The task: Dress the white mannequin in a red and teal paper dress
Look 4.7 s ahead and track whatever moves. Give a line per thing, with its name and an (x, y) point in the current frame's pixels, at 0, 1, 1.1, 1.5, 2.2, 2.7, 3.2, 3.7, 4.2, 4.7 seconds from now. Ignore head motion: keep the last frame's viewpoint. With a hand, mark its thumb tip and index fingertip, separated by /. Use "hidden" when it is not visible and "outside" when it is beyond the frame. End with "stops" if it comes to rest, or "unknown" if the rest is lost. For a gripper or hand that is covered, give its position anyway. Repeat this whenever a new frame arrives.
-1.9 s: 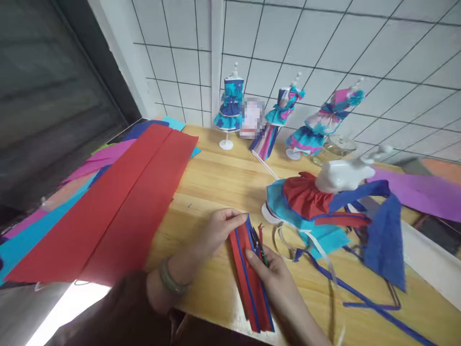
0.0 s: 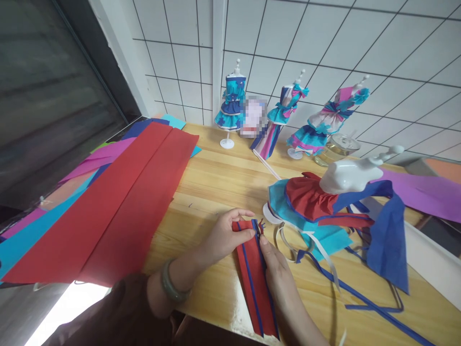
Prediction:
red paper strip with blue stripes: (256, 282) (254, 286) (255, 286) (255, 286) (253, 286) (250, 288) (250, 288) (244, 288) (235, 294) (234, 298)
yellow and green thread snips: (261, 238) (256, 236) (256, 236) (256, 236) (260, 238) (262, 244) (270, 247) (276, 252) (280, 263) (277, 268)
left hand: (257, 234)/(255, 217) (255, 230)/(253, 215) (255, 230)/(253, 215) (255, 229)/(252, 214) (259, 233)/(256, 217) (260, 236)/(258, 217) (260, 235)/(257, 215) (261, 240)/(259, 216) (263, 258)/(266, 229) (263, 264)/(267, 231)
right hand: (260, 235)/(244, 235) (258, 236)/(243, 235) (257, 236)/(243, 235) (257, 235)/(242, 237) (260, 240)/(244, 241) (261, 243)/(251, 255) (270, 248)/(259, 243) (274, 257)/(267, 255) (277, 263)/(278, 280) (273, 268)/(279, 289)

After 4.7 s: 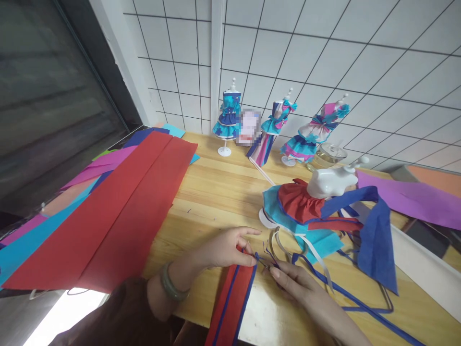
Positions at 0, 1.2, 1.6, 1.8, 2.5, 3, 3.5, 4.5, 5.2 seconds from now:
red paper strip with blue stripes: (232, 301) (238, 297) (244, 294) (246, 293) (256, 294) (287, 283) (322, 254) (351, 234) hidden
yellow and green thread snips: (272, 269) (268, 264) (263, 259) stops
left hand: (259, 266)/(262, 235) (257, 259)/(261, 226) (260, 260)/(258, 216) (262, 260)/(258, 215) (266, 299)/(265, 289) (267, 274)/(257, 273) (308, 233)/(293, 235) (346, 216)/(347, 219) unknown
right hand: (268, 269)/(275, 291) (264, 269)/(260, 256) (256, 275)/(254, 280) (254, 273)/(258, 294) (295, 276)/(289, 263) (333, 282)/(324, 284) (385, 273)/(369, 270) (373, 236)/(363, 217) unknown

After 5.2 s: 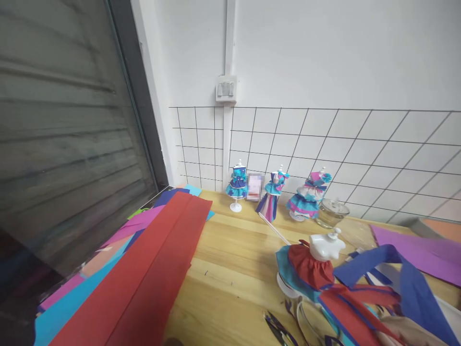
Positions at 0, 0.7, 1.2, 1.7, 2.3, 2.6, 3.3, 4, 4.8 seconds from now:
red paper strip with blue stripes: hidden hidden hidden outside (362, 317) (356, 320) (358, 328) (355, 326) (341, 302)
white mannequin with red and teal skirt: (316, 261) (316, 261) (316, 261) (317, 264) (316, 263) (315, 265) (313, 267) (304, 264) (301, 257)

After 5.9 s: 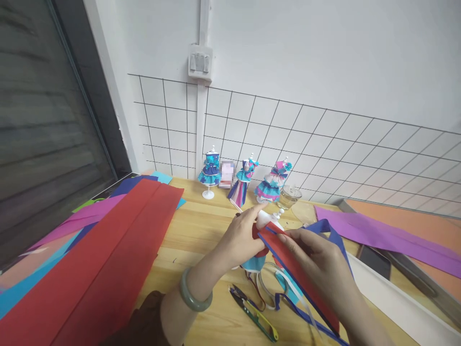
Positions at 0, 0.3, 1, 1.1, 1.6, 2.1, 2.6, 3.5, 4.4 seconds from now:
left hand: (266, 239)/(269, 204) (272, 252)/(272, 207) (272, 230)/(274, 208) (272, 231)/(274, 208) (273, 230)/(275, 224) (271, 232)/(274, 227) (266, 229)/(270, 224) (266, 231)/(271, 216) (268, 230)/(269, 222)
right hand: (282, 237)/(277, 243) (282, 237)/(280, 244) (281, 241)/(279, 246) (281, 241)/(280, 247) (281, 242)/(279, 249) (281, 244)/(278, 251) (285, 244)/(280, 250) (285, 246)/(278, 248) (286, 251)/(279, 255)

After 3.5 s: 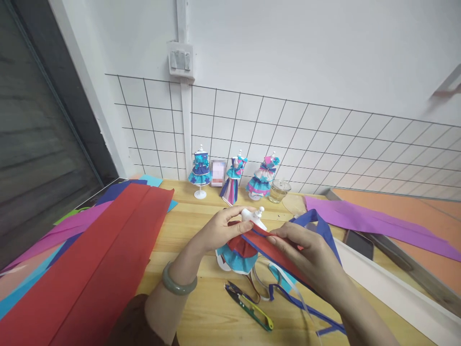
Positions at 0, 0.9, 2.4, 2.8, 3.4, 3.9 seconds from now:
red paper strip with blue stripes: (281, 257) (286, 270) (289, 304) stops
white mannequin with red and teal skirt: (243, 240) (246, 242) (234, 216) stops
left hand: (254, 226)/(259, 211) (255, 225)/(257, 217) (238, 205)/(235, 194) (237, 205)/(235, 194) (238, 206)/(229, 186) (220, 195)/(216, 190)

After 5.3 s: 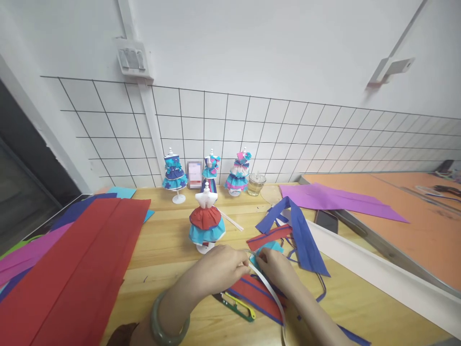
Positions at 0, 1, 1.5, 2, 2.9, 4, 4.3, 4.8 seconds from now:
thin tape roll with white tail: (249, 262) (255, 254) (260, 248) (259, 250) (257, 253) (251, 251) (249, 252) (248, 244)
narrow blue paper strip: (339, 328) (308, 254) (286, 216) (281, 210) (294, 220) (291, 246) (290, 246) (297, 232)
left hand: (248, 267)/(247, 275) (238, 282)/(239, 278) (251, 281)/(257, 275) unknown
right hand: (260, 257)/(260, 262) (311, 247)/(306, 245) (292, 214)/(289, 213) (288, 205)/(285, 204) (308, 212)/(307, 212) (310, 248)/(309, 247) (310, 245)/(308, 245) (306, 238)/(303, 226)

